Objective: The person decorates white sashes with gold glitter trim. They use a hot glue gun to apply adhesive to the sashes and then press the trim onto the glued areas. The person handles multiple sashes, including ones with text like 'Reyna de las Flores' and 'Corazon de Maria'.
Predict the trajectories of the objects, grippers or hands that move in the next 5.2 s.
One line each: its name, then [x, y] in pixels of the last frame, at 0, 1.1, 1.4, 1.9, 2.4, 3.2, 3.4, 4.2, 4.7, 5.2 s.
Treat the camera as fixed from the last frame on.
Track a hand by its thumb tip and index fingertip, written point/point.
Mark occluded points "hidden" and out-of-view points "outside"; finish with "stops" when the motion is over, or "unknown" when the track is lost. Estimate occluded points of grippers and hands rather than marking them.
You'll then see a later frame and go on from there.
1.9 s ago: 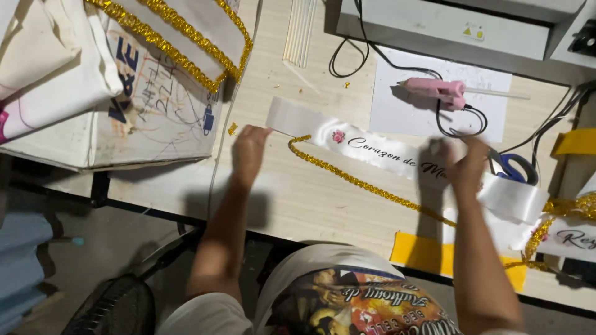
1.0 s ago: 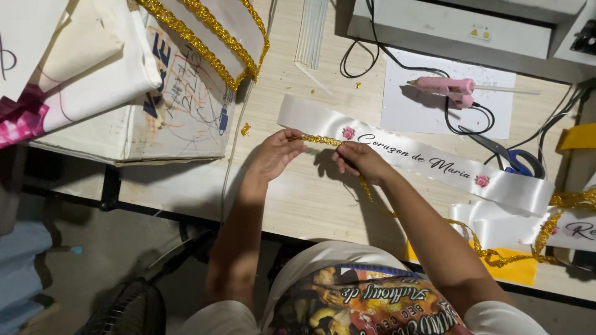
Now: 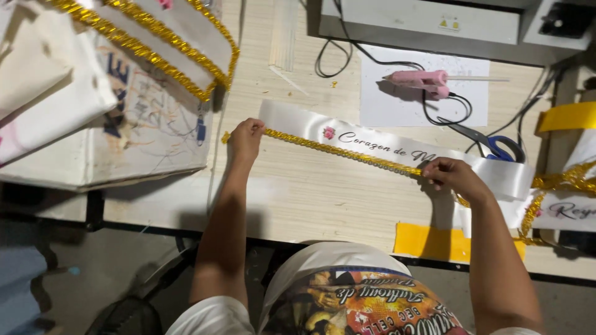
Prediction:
pink hot glue gun: [424, 81] [424, 81] [426, 85] [435, 80] [401, 101] [453, 62] [436, 74] [303, 99] [301, 103] [297, 106]
gold glitter trim strip: [372, 160] [382, 169] [373, 164] [375, 164] [374, 168] [374, 169] [376, 168] [349, 171] stops
left hand: [263, 128]/[261, 124] [257, 135]/[258, 126] [260, 134]/[257, 125] [259, 136]/[261, 126] [262, 132]/[260, 130] [254, 130]/[252, 125] [261, 131]/[260, 128] [270, 139]/[268, 135] [251, 145]/[248, 141] [253, 121]/[259, 110]
right hand: [427, 172]/[424, 173] [445, 109]/[452, 88] [419, 101]/[435, 79] [428, 94]/[434, 80] [399, 116]/[400, 108] [441, 78]/[448, 66] [430, 88]/[434, 74] [308, 115]/[304, 107] [308, 118]/[305, 109] [306, 122]/[306, 111]

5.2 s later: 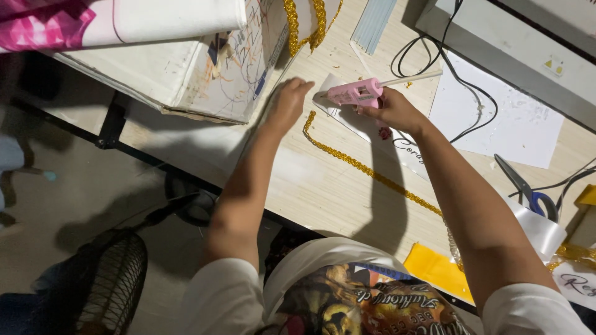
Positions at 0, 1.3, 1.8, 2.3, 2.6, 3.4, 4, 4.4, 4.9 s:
pink hot glue gun: [359, 93] [346, 93] [344, 91] [386, 101] [375, 96] [348, 89] [345, 88] [345, 88] [352, 91]
white 'Corazon de Maria' sash: [417, 158] [419, 159] [418, 158] [429, 156] [427, 157] [416, 155] [438, 161] stops
left hand: [302, 92]/[313, 83] [322, 90]/[328, 85] [321, 87]/[329, 82] [322, 92]/[327, 83] [323, 92]/[327, 83] [321, 87]/[329, 81] [322, 87]/[329, 82] [321, 87]/[329, 81] [324, 91]/[329, 83]
right hand: [360, 113]/[361, 101] [352, 110]/[355, 102] [351, 108]/[354, 99] [384, 117]/[382, 115] [375, 110]/[374, 107] [349, 104]/[354, 98] [346, 103]/[351, 99] [345, 103]/[351, 100] [352, 107]/[357, 104]

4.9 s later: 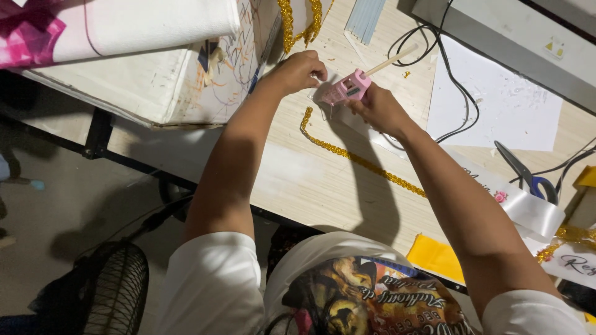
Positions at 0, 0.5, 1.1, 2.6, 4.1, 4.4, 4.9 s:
pink hot glue gun: [348, 87] [361, 94] [373, 102] [561, 116] [540, 102] stops
gold glitter trim strip: [384, 173] [384, 173] [384, 173] [384, 173] [399, 175] stops
white 'Corazon de Maria' sash: [441, 155] [447, 160] [451, 164] [453, 170] [449, 157] stops
left hand: [318, 88]/[324, 79] [318, 89]/[323, 80] [317, 89]/[322, 80] [316, 91]/[320, 80] [309, 98]/[308, 94] [308, 99]/[306, 89] [306, 92]/[303, 85]
right hand: [349, 103]/[354, 100] [361, 110]/[365, 109] [369, 116]/[373, 115] [518, 128]/[521, 125] [360, 130]/[361, 130] stops

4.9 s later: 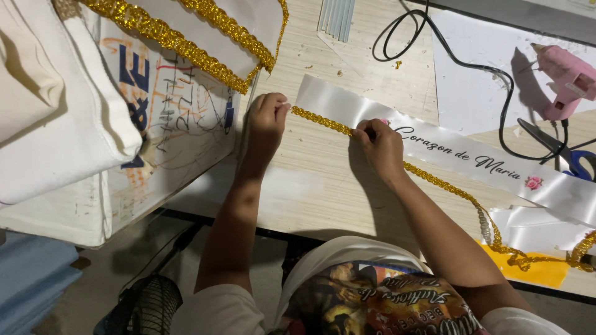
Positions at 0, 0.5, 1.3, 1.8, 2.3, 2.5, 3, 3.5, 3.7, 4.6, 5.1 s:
left hand: [289, 108]/[284, 102] [306, 129]/[313, 116] [313, 133]/[320, 118] [301, 124]/[304, 116] [288, 116]/[284, 112] [291, 122]/[292, 113] [297, 126]/[302, 118] [304, 125]/[299, 118] [309, 121]/[297, 116] [299, 116]/[291, 110] [288, 111]/[270, 103]
right hand: [356, 131]/[361, 130] [356, 132]/[363, 131] [357, 130]/[363, 127] [350, 139]/[338, 123] [350, 133]/[341, 124] [349, 135]/[340, 125] [346, 135]/[343, 127] [351, 138]/[342, 127] [352, 141]/[343, 126] [351, 132]/[339, 121] [338, 134]/[330, 122]

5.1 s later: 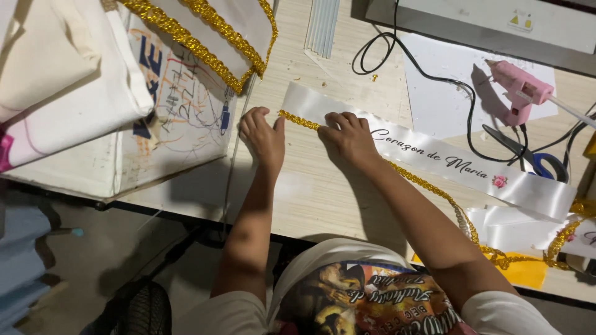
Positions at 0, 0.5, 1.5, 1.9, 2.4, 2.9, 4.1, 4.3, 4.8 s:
gold glitter trim strip: [399, 170] [404, 175] [420, 189] [372, 161] [368, 163] [347, 154] [389, 179] [390, 192] [389, 198]
white 'Corazon de Maria' sash: [428, 154] [428, 154] [428, 154] [421, 156] [408, 148] [413, 150] stops
left hand: [283, 118]/[266, 111] [280, 111]/[259, 105] [284, 128]/[284, 118] [285, 117]/[277, 113] [267, 105]/[257, 101] [258, 111]/[245, 101] [312, 146]/[299, 130] [365, 191]/[361, 169] [342, 185]/[341, 181]
right hand: [329, 138]/[321, 128] [332, 135]/[314, 124] [328, 135]/[311, 121] [372, 133]/[374, 134] [366, 168]/[372, 159] [346, 159]/[348, 155] [413, 195]/[411, 187] [407, 200]/[401, 193] [418, 213]/[412, 200]

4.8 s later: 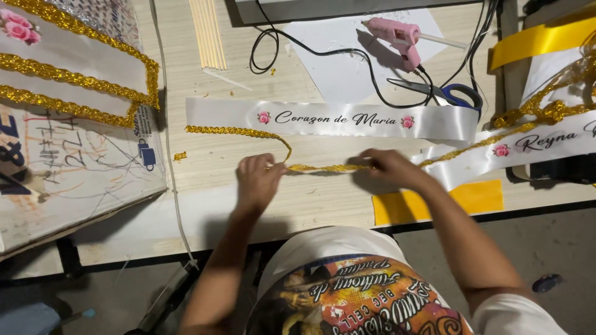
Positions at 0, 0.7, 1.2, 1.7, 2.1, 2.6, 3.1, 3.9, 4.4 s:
pink hot glue gun: [398, 34] [398, 34] [398, 34] [398, 34] [398, 34] [399, 28] [374, 19] [350, 32] [279, 103]
gold glitter trim strip: [335, 168] [298, 191] [279, 180] [264, 184] [281, 180] [293, 176] [295, 175] [289, 176] [289, 178]
left hand: [286, 174]/[285, 170] [248, 189]/[249, 180] [224, 191]/[228, 185] [247, 135]/[240, 137] [225, 135]/[222, 136] [225, 138]/[225, 136] [225, 142]/[232, 139] [227, 133]/[218, 129] [224, 134]/[223, 131]
right hand: [367, 171]/[359, 161] [340, 196]/[339, 196] [280, 147]/[290, 139] [253, 158]/[253, 152] [305, 143]/[301, 135] [400, 45]/[415, 32] [385, 35]/[393, 26] [359, 55]/[360, 37] [297, 109]/[298, 104]

